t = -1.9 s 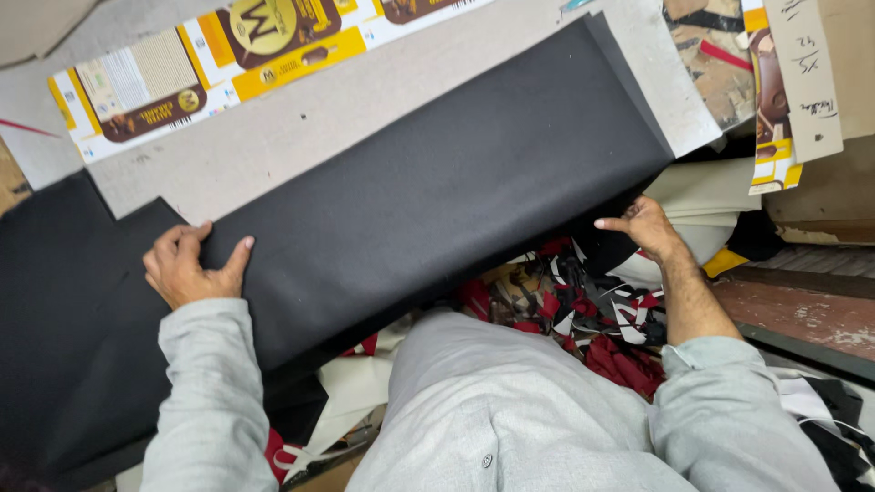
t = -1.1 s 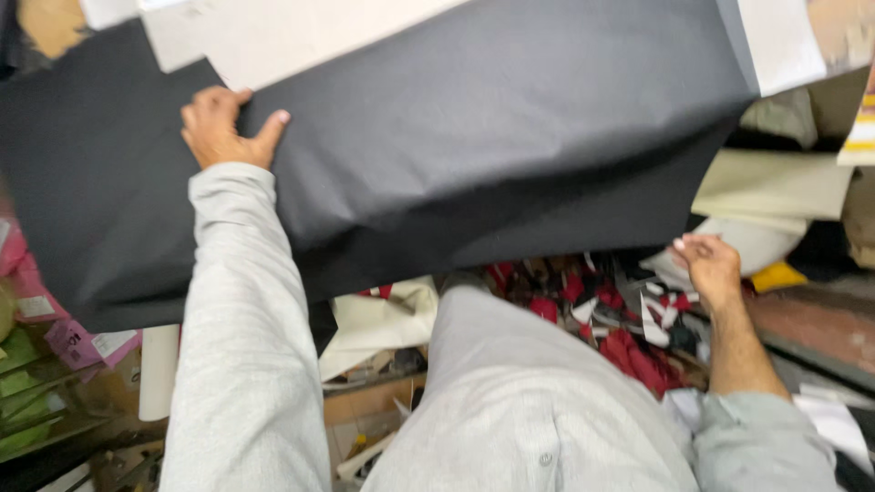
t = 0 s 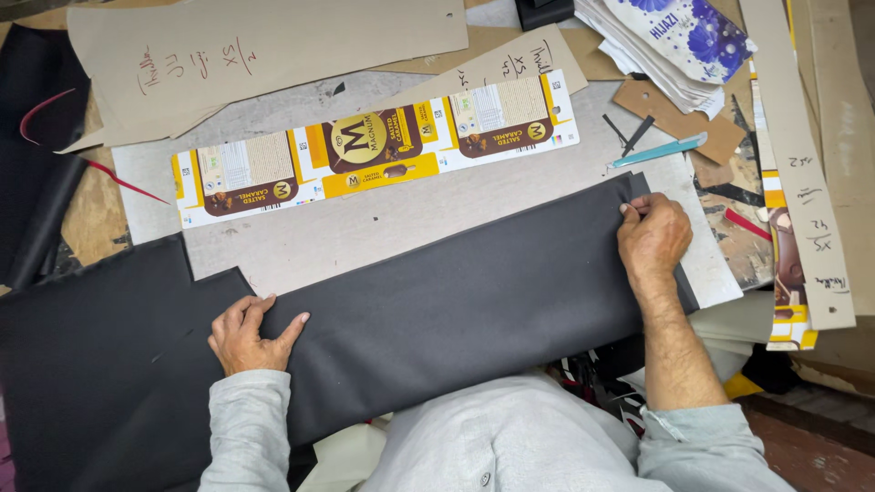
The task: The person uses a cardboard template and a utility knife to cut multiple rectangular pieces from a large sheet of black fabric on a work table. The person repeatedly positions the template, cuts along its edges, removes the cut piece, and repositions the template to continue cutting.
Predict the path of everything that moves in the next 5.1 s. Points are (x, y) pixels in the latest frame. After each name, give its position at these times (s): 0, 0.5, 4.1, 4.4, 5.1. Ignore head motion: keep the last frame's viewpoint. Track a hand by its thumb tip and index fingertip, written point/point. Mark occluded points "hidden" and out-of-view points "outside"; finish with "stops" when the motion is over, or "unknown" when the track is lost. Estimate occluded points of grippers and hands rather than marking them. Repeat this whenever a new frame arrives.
large black fabric sheet: (328, 348) (338, 348) (198, 373) (213, 374) (312, 406)
Magnum carton cardboard template: (376, 148) (376, 148) hidden hidden (451, 290)
left hand: (307, 320)/(274, 301) (304, 309)/(275, 295) (153, 238)/(117, 234) (195, 279)/(158, 262) (294, 390)/(283, 309)

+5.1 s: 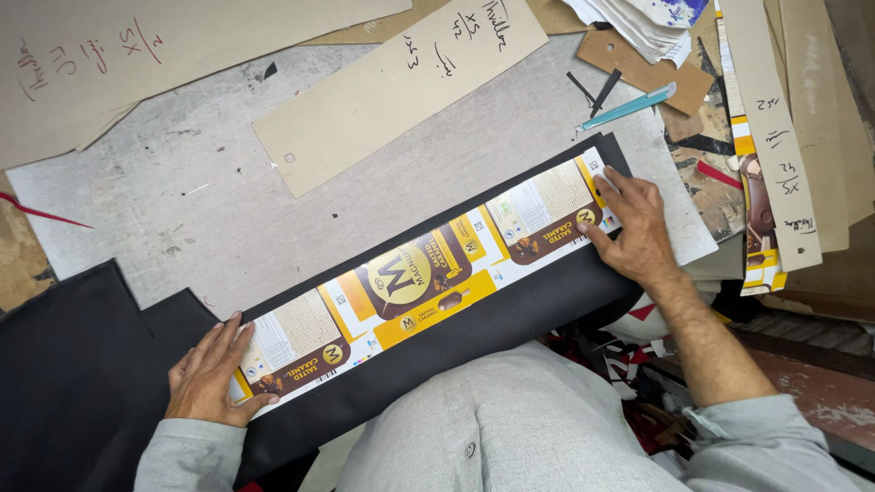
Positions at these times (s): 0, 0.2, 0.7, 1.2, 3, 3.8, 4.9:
turquoise utility knife: (629, 107) (629, 107) (629, 107) (629, 107) hidden (315, 282) (307, 240)
left hand: (275, 406)/(249, 324) (274, 404)/(248, 321) (270, 397)/(246, 319) (269, 396)/(248, 316) (372, 352)/(298, 307) (381, 341)/(313, 290) (369, 348)/(298, 312)
right hand: (581, 227)/(600, 182) (592, 242)/(602, 188) (589, 235)/(600, 188) (592, 228)/(603, 190) unknown

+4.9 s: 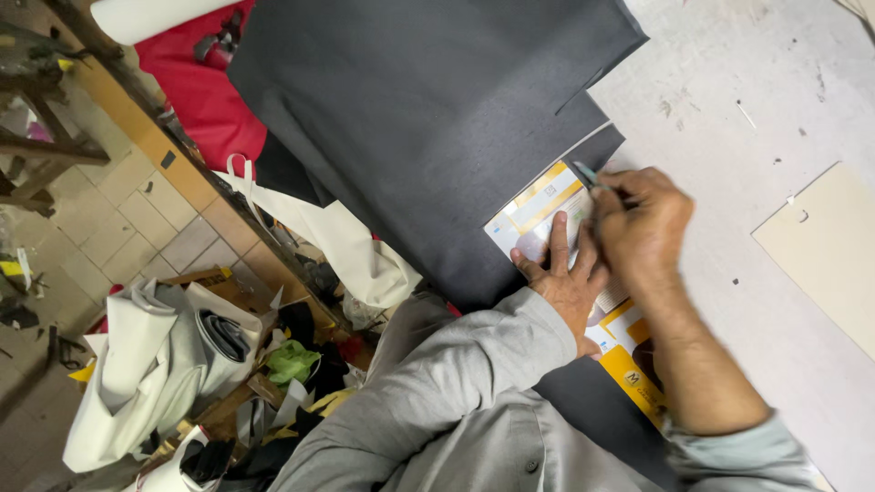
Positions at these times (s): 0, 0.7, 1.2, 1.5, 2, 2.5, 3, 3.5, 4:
turquoise utility knife: (596, 182) (627, 228) (661, 386) (566, 328) (524, 277) (647, 415) (695, 463) outside outside
left hand: (590, 351)/(602, 258) (592, 355)/(594, 239) (531, 234)/(593, 237) (552, 230)/(594, 230) (609, 257)/(609, 204) (521, 212)/(602, 259) (647, 385)/(700, 400) (625, 366)/(678, 385) (733, 489)/outside
right hand: (608, 181)/(610, 173) (641, 237)/(639, 229) (628, 389)/(665, 360) (563, 338)/(559, 311) (497, 262)/(494, 230) (610, 395)/(609, 364) (648, 443)/(653, 418) outside outside

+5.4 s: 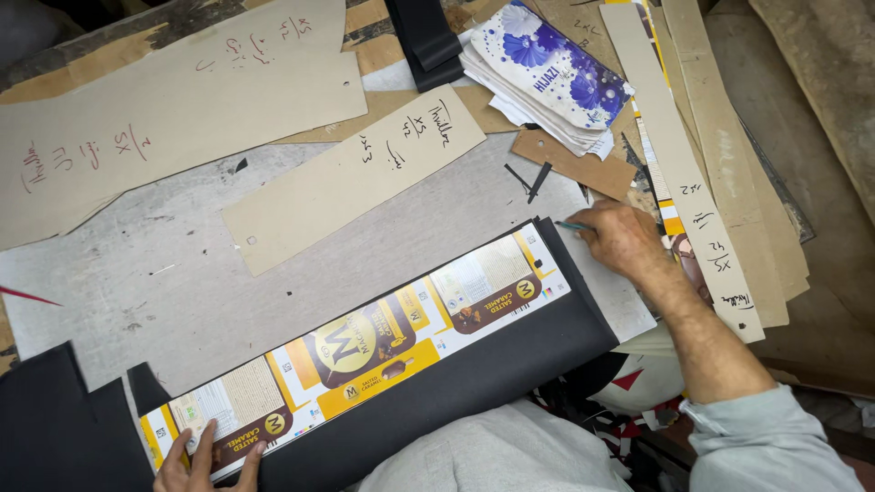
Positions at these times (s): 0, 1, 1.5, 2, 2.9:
Magnum carton cardboard template: (366, 353) (378, 344) (380, 226) (383, 187) (383, 187)
turquoise utility knife: (580, 227) (608, 213) stops
rectangular black fabric strip: hidden hidden (359, 361) (323, 355) (439, 292)
left hand: (258, 449)/(214, 423) (282, 447)/(222, 424) (206, 445)/(150, 445) (135, 441)/(144, 423) (261, 392)/(267, 379)
right hand: (582, 235)/(572, 221) (531, 260)/(553, 233) (559, 185)/(576, 166) (517, 264)/(550, 232) (576, 225)/(586, 186)

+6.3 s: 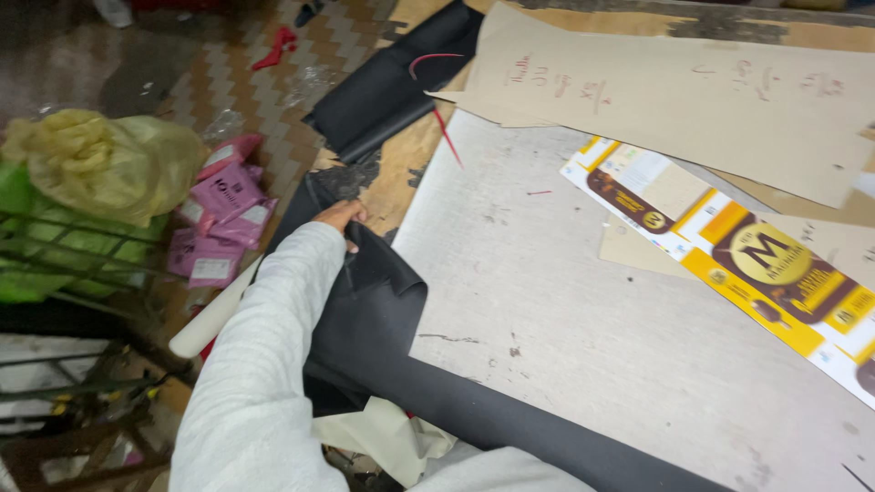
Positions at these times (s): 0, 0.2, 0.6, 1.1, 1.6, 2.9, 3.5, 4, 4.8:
large black fabric sheet: (390, 362) (398, 366) (437, 377) (492, 360) (494, 353) (467, 342) stops
Magnum carton cardboard template: (772, 273) (772, 273) (772, 273) (772, 273) (772, 273) outside (653, 333) (656, 395) (607, 358)
left hand: (366, 250)/(382, 215) (379, 241)/(385, 225) (350, 177)/(351, 170) (416, 130)/(411, 118) (437, 180)/(439, 135) (572, 411)/(554, 326) (566, 407)/(551, 322) (511, 361)/(472, 292) (461, 369)/(484, 280)

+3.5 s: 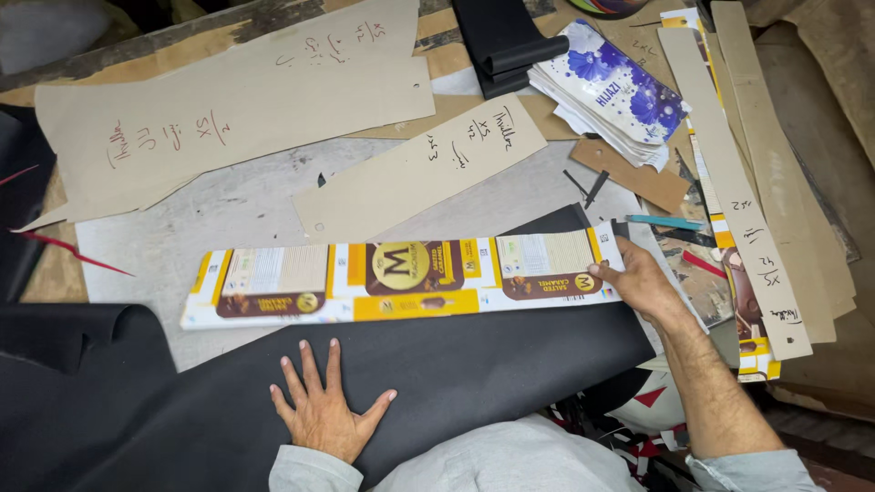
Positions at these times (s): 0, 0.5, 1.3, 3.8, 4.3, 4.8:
large black fabric sheet: (273, 417) (273, 417) (273, 417) (197, 453) (232, 466) (262, 477)
Magnum carton cardboard template: (410, 280) (438, 326) (396, 326) (417, 321) stops
left hand: (393, 394)/(331, 341) (318, 406)/(228, 385) (294, 448)/(253, 354) outside unknown
right hand: (593, 266)/(593, 248) (618, 276)/(616, 251) (576, 245)/(592, 235) unknown

